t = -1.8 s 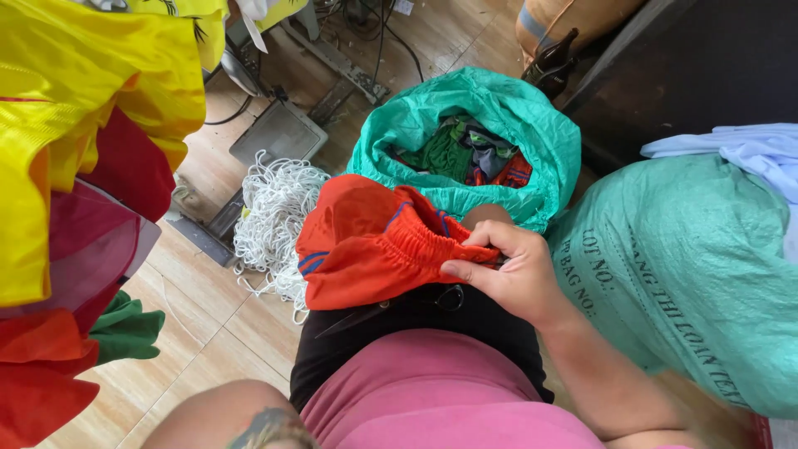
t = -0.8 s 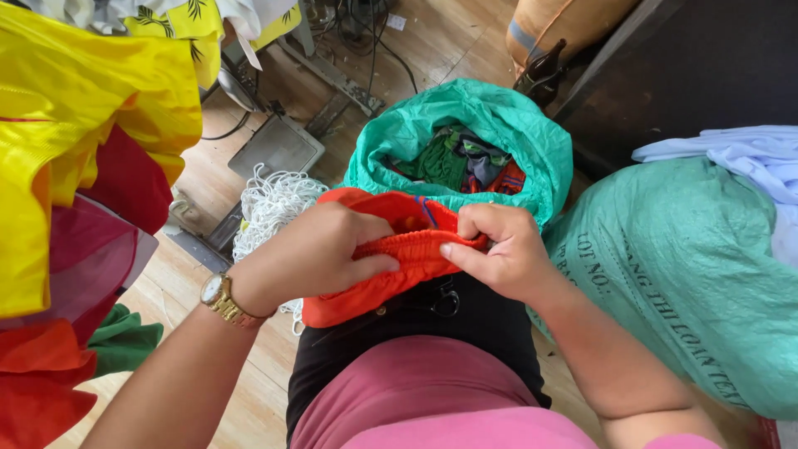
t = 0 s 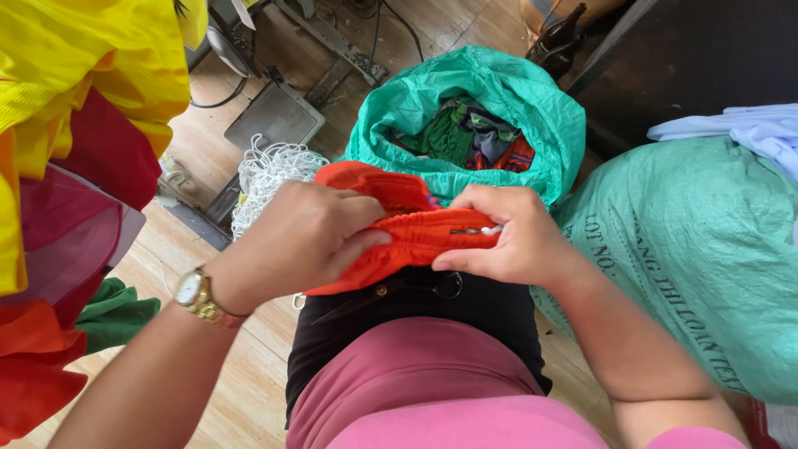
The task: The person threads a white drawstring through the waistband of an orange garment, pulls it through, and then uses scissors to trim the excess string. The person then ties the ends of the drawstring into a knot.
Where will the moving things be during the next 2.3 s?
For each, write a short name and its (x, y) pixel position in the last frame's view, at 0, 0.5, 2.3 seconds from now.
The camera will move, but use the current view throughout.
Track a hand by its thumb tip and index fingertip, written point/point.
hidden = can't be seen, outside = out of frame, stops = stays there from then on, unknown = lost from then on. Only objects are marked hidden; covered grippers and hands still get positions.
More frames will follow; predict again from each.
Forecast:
orange shorts with blue stripes: (397, 234) (392, 246) (177, 292)
white drawstring: (491, 231) hidden (347, 173)
metal threading needle: (465, 231) hidden (249, 197)
left hand: (386, 238)/(374, 232) (374, 267)/(352, 263) (110, 311)/(93, 280)
right hand: (433, 262)/(446, 221) (456, 243)/(455, 245) (403, 90)/(379, 42)

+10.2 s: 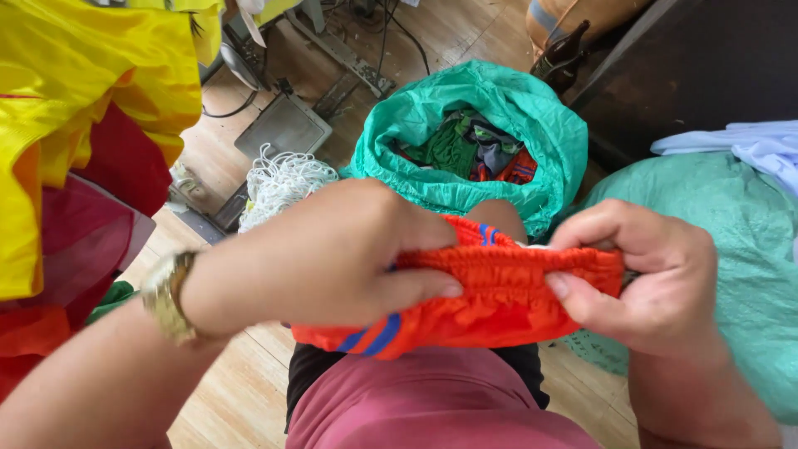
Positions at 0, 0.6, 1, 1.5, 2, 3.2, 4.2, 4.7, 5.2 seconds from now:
orange shorts with blue stripes: (474, 297) (414, 280) (383, 268) (399, 277) (446, 290) (392, 298) (374, 297) (380, 314) (427, 324)
white drawstring: (536, 247) hidden hidden hidden hidden (500, 278) (424, 242) (417, 265) (369, 237)
left hand: (448, 295)/(394, 281) (456, 343)/(425, 326) (429, 341)/(393, 338) (417, 343)/(376, 326) (441, 314)/(405, 303) (377, 364)/(325, 337) (422, 434)/(394, 404) (456, 436)/(420, 426) (304, 291)/(302, 295)
right hand: (547, 279)/(555, 264) (490, 331)/(511, 319) (451, 348)/(455, 302) (446, 365)/(442, 302) (508, 319)/(518, 314) (479, 341)/(480, 322) (460, 406)/(446, 372) outside/(442, 367) (567, 382)/(563, 341)

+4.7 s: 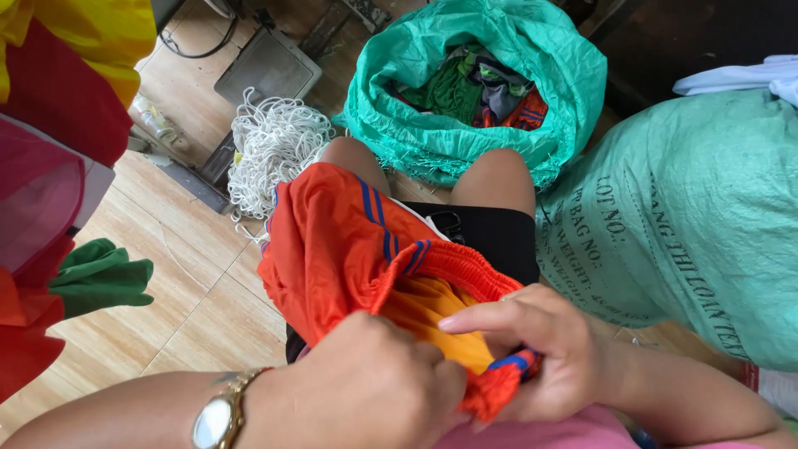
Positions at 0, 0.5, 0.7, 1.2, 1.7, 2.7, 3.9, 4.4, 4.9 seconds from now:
orange shorts with blue stripes: (380, 274) (432, 284) (402, 228) (408, 273) (413, 282) (305, 301) (415, 263) (361, 264) (346, 228)
white drawstring: (421, 220) (366, 188) (329, 171) (367, 181) (373, 186) (313, 199) (313, 186) (329, 193) (332, 194)
black scissors: (449, 227) hidden hidden hidden hidden (471, 268) hidden hidden (528, 317)
left hand: (463, 401)/(424, 391) (297, 248)/(295, 252) (226, 333)/(227, 333) (439, 416)/(448, 365) (443, 364)/(405, 364) (303, 394)/(259, 381) (405, 276)/(365, 277) (350, 303)/(337, 306) (352, 271)/(319, 275)
right hand: (471, 418)/(449, 332) (585, 347)/(583, 303) (580, 236)/(599, 206) (504, 329)/(487, 300) (482, 338)/(519, 338) (490, 295)/(485, 261) (444, 281)/(502, 275) (393, 299)/(435, 297) (366, 251)/(374, 235)

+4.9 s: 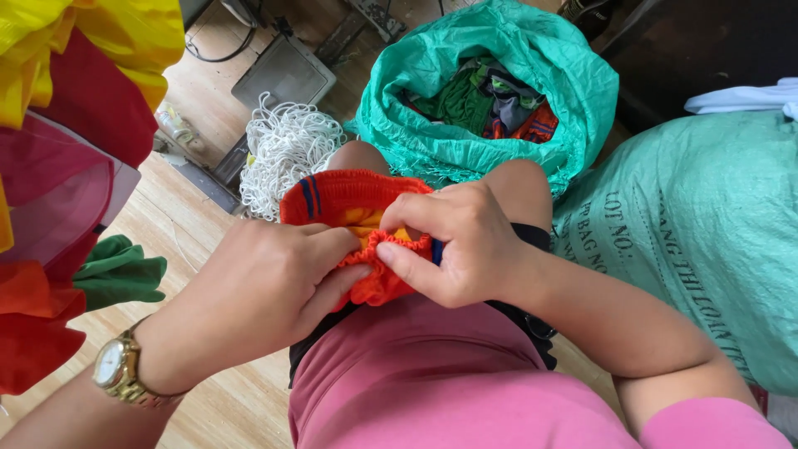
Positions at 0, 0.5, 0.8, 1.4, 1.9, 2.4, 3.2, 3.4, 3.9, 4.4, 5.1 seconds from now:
orange shorts with blue stripes: (362, 231) (375, 267) (401, 272) (411, 295) (446, 301) (432, 290) (456, 256) (446, 258) (434, 294) (416, 278) (436, 271)
white drawstring: (348, 197) (352, 198) (353, 202) (379, 214) (419, 209) (415, 205) (410, 200) (399, 199) (419, 203) (400, 185) (401, 193)
left hand: (365, 273)/(333, 276) (314, 310)/(273, 319) (392, 333)/(345, 314) (500, 388)/(472, 395) (517, 393)/(505, 387) (511, 388)/(485, 403) (496, 336)/(448, 313) (490, 330)/(454, 320) (439, 379)/(388, 394) (486, 408)/(460, 376) (477, 376)/(435, 367)
right hand: (380, 254)/(388, 238) (466, 319)/(445, 264) (467, 317)/(452, 285) (537, 443)/(518, 368) (645, 407)/(661, 406) (579, 407)/(565, 380) (568, 316)/(588, 314) (556, 322)/(591, 324) (572, 422)/(528, 325) (530, 387)/(519, 358) (556, 379)/(538, 345)

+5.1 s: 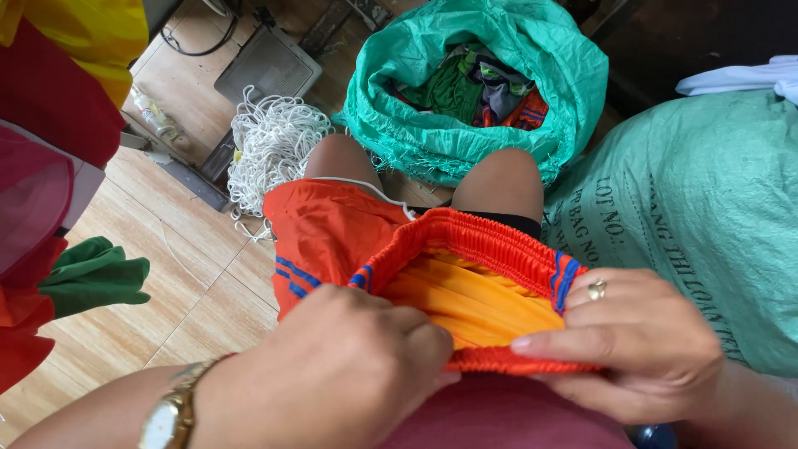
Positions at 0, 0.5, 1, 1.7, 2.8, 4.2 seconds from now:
orange shorts with blue stripes: (411, 268) (399, 256) (395, 256) (389, 270) (368, 264) (359, 285)
white drawstring: (372, 188) (371, 187) (370, 180) (377, 191) (357, 178) (324, 217)
left hand: (454, 375)/(412, 366) (485, 341)/(444, 332) (467, 343)/(431, 341) (447, 363)/(410, 364) (437, 347)/(398, 353) (255, 412)/(226, 414)
right hand: (535, 376)/(516, 341) (485, 353)/(500, 313) (480, 351)/(480, 313) (487, 407)/(510, 364) (483, 345)/(470, 341) (565, 283)/(524, 247)

